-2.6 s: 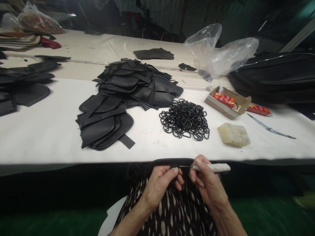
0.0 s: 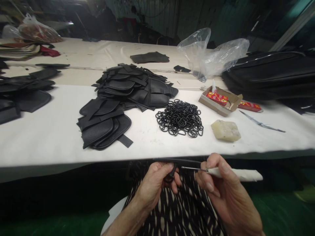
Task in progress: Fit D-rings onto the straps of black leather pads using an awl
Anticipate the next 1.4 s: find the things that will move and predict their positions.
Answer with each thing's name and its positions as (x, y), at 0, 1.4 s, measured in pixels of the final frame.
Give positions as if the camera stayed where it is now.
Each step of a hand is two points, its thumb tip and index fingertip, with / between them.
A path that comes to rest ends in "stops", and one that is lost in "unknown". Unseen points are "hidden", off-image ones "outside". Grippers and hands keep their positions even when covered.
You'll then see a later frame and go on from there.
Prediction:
white-handled awl: (229, 174) (215, 154)
black leather pad with strap: (177, 165) (173, 145)
left hand: (174, 163)/(180, 174) (174, 146)/(180, 151)
right hand: (220, 162)/(211, 171) (202, 144)/(197, 152)

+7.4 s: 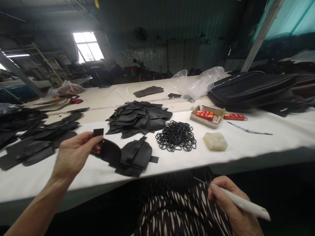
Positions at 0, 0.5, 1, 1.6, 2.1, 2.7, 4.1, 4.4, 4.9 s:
white-handled awl: (239, 201) (219, 196) (202, 179) (204, 162) (189, 154) (188, 154) (181, 160) (179, 160) (177, 178)
black leather pad with strap: (107, 151) hidden hidden (172, 167) (172, 171) (172, 171) (169, 172) (168, 173) (163, 164)
black D-ring: hidden hidden hidden hidden (184, 146) (176, 145) (170, 152) (168, 152) (164, 162)
right hand: (211, 183)/(214, 197) (199, 177)/(198, 175) (187, 177)/(189, 163) (195, 152)/(192, 147) (188, 145)/(185, 148) (182, 146)/(179, 145) (172, 153)/(174, 153) (170, 153)/(173, 152) (172, 164)/(168, 167)

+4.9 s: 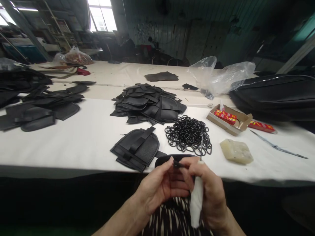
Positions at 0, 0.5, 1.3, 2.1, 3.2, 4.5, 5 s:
white-handled awl: (197, 195) (194, 211) (191, 193) (190, 190) (184, 204) (288, 172) (278, 167)
black leather pad with strap: (175, 168) (177, 169) (177, 172) (177, 172) (177, 170) (185, 154) (185, 154)
black D-ring: (177, 165) (175, 178) hidden hidden hidden (179, 163) (181, 164)
left hand: (174, 160)/(184, 173) (179, 165)/(184, 171) (177, 172)/(184, 178) (180, 171)/(181, 186) (178, 167)/(179, 178) (181, 155)/(184, 154) (183, 156)/(186, 155)
right hand: (190, 173)/(185, 177) (185, 191)/(180, 198) (184, 176)/(184, 180) (183, 175)/(184, 180) (179, 187)/(178, 192) (264, 153)/(263, 164) (257, 150)/(257, 160)

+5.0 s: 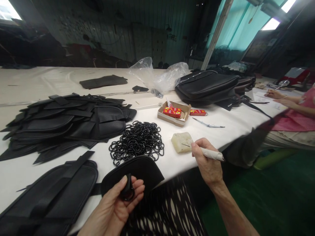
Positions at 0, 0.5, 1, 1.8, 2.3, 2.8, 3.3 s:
white-handled awl: (207, 153) (186, 189) (170, 193) (182, 216) outside outside outside
black leather pad with strap: (133, 176) (139, 186) (135, 185) (139, 190) (135, 189) stops
black D-ring: (127, 194) (130, 202) (126, 204) (125, 207) (125, 209) (125, 211) (124, 213)
left hand: (130, 180)/(133, 178) (128, 185)/(136, 186) (126, 187)/(135, 188) (124, 186)/(133, 191) (126, 187)/(127, 201) (131, 191)/(136, 203) (127, 189)/(133, 196)
right hand: (192, 143)/(195, 152) (166, 178)/(168, 189) (148, 183)/(150, 195) (157, 201)/(159, 204) (128, 211)/(124, 205) (123, 223)/(124, 212) (133, 220)/(130, 214)

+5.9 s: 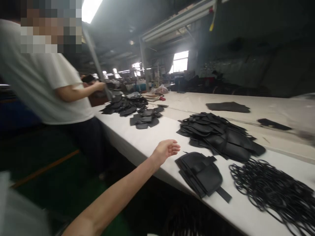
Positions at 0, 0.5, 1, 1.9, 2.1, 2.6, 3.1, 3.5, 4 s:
white-handled awl: hidden hidden outside (258, 206) (261, 209) outside outside outside outside
black leather pad with strap: (199, 170) (199, 170) (199, 170) (199, 162) (198, 160) (228, 209) (237, 214) (239, 224) (236, 222)
black D-ring: hidden hidden hidden hidden hidden (298, 222) (291, 218) (283, 219) (278, 219)
left hand: (174, 137)/(178, 140) (200, 160)/(203, 159) (212, 154)/(209, 152) (205, 148)/(205, 147) (204, 143)/(202, 143) (256, 209)/(259, 215) (262, 212)/(271, 220) (260, 212)/(269, 226) (259, 214)/(266, 224)

